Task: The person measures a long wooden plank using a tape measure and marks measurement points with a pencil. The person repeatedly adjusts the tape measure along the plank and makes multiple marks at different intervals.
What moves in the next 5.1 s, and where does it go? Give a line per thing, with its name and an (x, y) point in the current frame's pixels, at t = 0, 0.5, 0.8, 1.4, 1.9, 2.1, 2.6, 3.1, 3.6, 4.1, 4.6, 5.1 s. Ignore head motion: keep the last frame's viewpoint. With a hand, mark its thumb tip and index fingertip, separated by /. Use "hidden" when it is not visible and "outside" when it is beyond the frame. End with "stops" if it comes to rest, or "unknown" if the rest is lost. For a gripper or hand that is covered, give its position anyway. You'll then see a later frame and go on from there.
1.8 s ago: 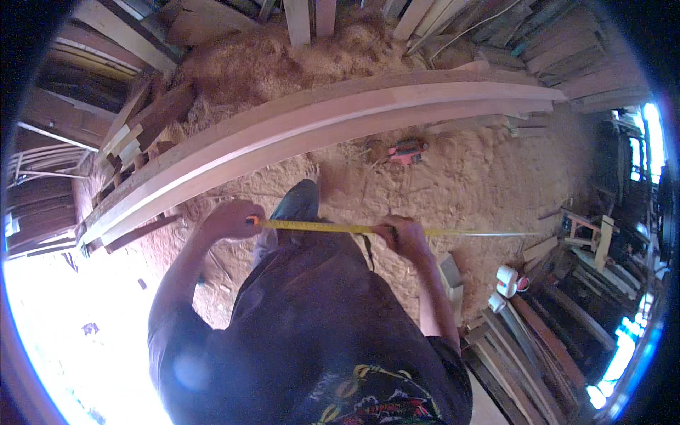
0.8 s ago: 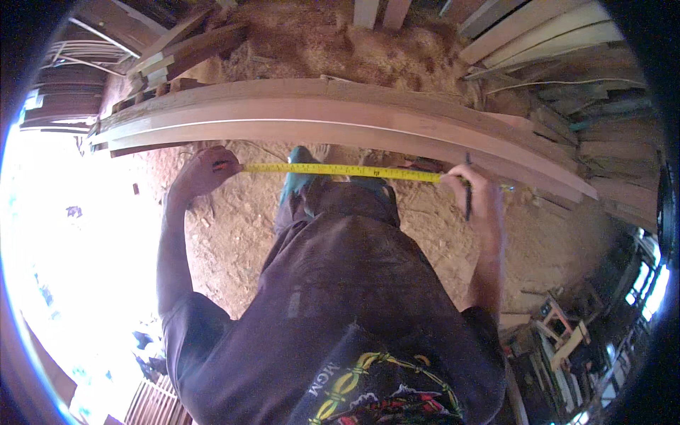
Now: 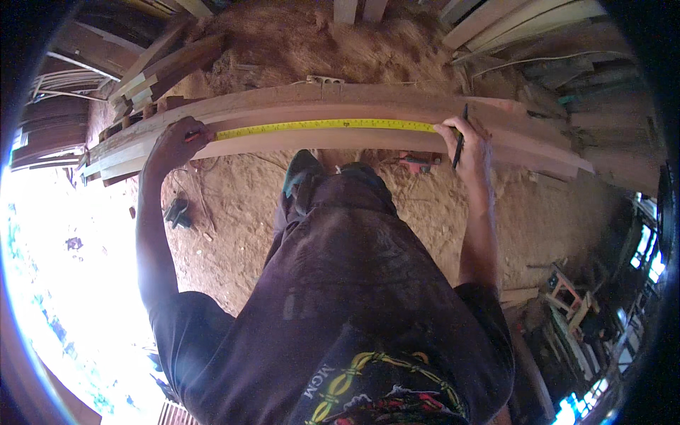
yellow tape measure: (327, 123) (326, 123) (325, 124) (323, 123) (322, 123) (321, 123) (319, 125) stops
left hand: (209, 136)/(203, 134) (212, 130)/(205, 132) (213, 129)/(205, 132) (210, 131)/(200, 130) (210, 130)/(199, 132) (209, 131)/(198, 133) (202, 133)/(192, 136) (201, 138)/(194, 135) (201, 135)/(193, 135) (208, 132)/(198, 137) (209, 134)/(196, 141) (200, 137)/(190, 138)

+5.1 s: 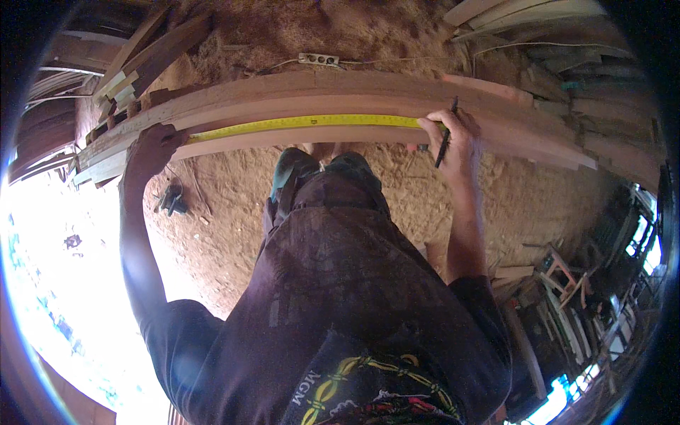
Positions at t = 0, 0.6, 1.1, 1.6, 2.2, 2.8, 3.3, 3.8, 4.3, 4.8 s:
yellow tape measure: (305, 121) (299, 121) (299, 122) (301, 123) (301, 122) (300, 121) (299, 119) (300, 117) (299, 107) (301, 106)
dark pencil: (445, 134) (447, 134) (446, 135) (446, 137) (447, 136) (445, 133) (445, 132) (446, 130) (456, 118) (456, 114)
right hand: (423, 120)/(432, 120) (424, 120)/(432, 121) (424, 121)/(433, 122) (424, 123)/(432, 123) (426, 122)/(433, 121) (425, 119)/(434, 120) (425, 119)/(434, 118) (425, 113)/(425, 103) (425, 111)/(419, 106) (423, 113)/(423, 111)

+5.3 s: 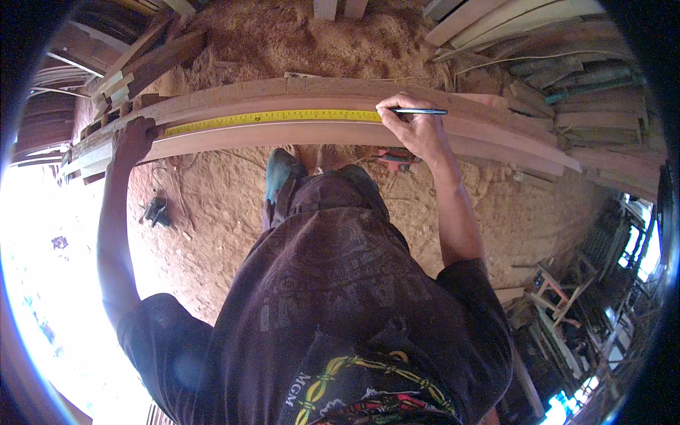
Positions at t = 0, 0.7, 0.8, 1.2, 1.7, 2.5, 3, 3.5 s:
dark pencil: (414, 110) (415, 111) (416, 112) (396, 105) (362, 102) (330, 100) (319, 100) (320, 100)
right hand: (381, 111)/(380, 107) (383, 113)/(383, 109) (384, 113)/(383, 110) (361, 108)/(361, 106) (326, 105)/(327, 104) (295, 109)/(296, 107) (284, 110)/(286, 108) (287, 112)/(288, 108)

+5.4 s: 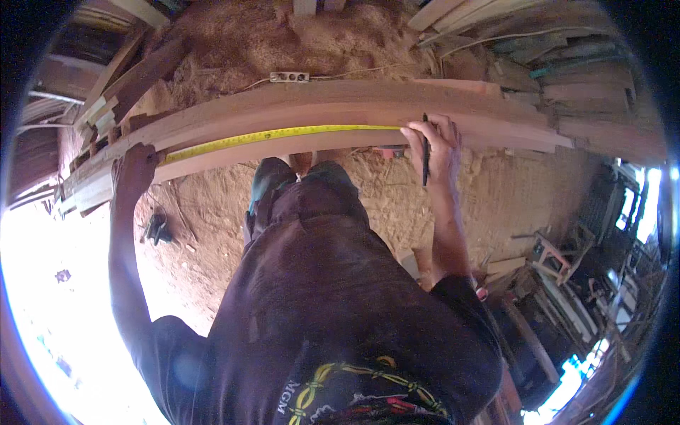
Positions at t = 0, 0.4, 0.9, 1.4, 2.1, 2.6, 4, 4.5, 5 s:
yellow tape measure: (280, 133) (285, 128) (284, 126) (288, 124) (293, 126) (295, 126) (286, 126) stops
dark pencil: (425, 150) (426, 141) (423, 140) (428, 138) (433, 139) (435, 140) (443, 139) stops
left hand: (160, 155)/(150, 159) (156, 154)/(146, 157) (156, 154)/(147, 158) (159, 153)/(150, 156) (162, 154)/(154, 155) (164, 153)/(154, 157) (174, 147)/(163, 151) stops
right hand: (408, 130)/(416, 123) (407, 119)/(414, 115) (406, 118)/(412, 114) (409, 116)/(416, 113) (414, 117)/(421, 113) (416, 117)/(423, 114) (424, 116)/(430, 113) stops

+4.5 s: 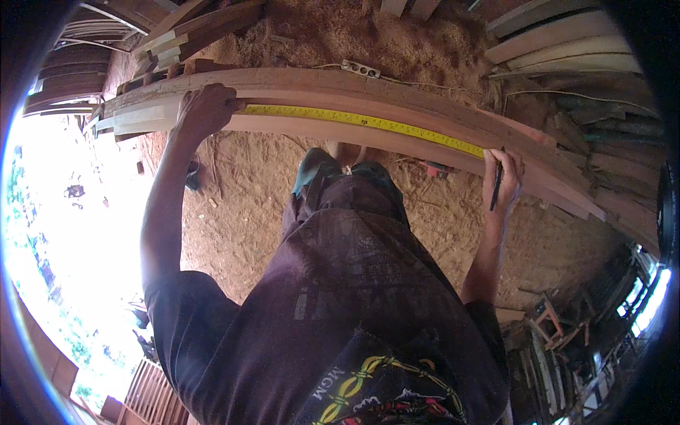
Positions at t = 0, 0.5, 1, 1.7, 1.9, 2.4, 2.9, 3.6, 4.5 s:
dark pencil: (497, 181) (496, 182) (490, 181) (492, 180) (494, 179) (491, 177) (458, 150) (384, 167) (378, 177)
right hand: (488, 152)/(493, 151) (486, 154)/(492, 151) (482, 152)/(489, 151) (484, 152)/(490, 148) (487, 153)/(492, 150) (483, 150)/(488, 145) (433, 120)/(428, 103) (368, 149)/(359, 129) (364, 159)/(358, 138)

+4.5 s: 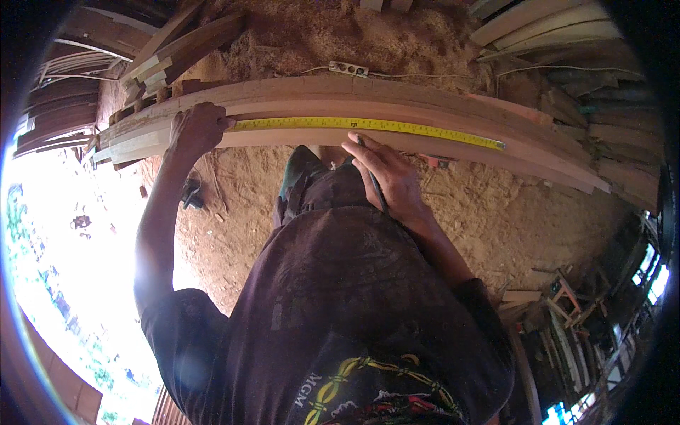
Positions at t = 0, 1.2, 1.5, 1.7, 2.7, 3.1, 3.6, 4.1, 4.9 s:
dark pencil: (374, 178) (354, 172) (350, 171) (351, 173) (491, 168) (489, 169) (489, 166) (492, 166) (382, 181)
left hand: (231, 120)/(218, 122) (235, 120)/(223, 121) (233, 120)/(222, 121) (234, 120)/(223, 122) (220, 124)/(208, 125) (213, 125)/(204, 126) (214, 125)/(201, 126) (219, 123)/(205, 123) (234, 119)/(222, 120)
right hand: (359, 162)/(350, 143) (338, 158)/(329, 137) (336, 159)/(326, 138) (336, 159)/(327, 139) (486, 142)/(490, 131) (484, 144)/(487, 135) (483, 143)/(487, 133) (484, 142)/(488, 131) (365, 160)/(359, 141)

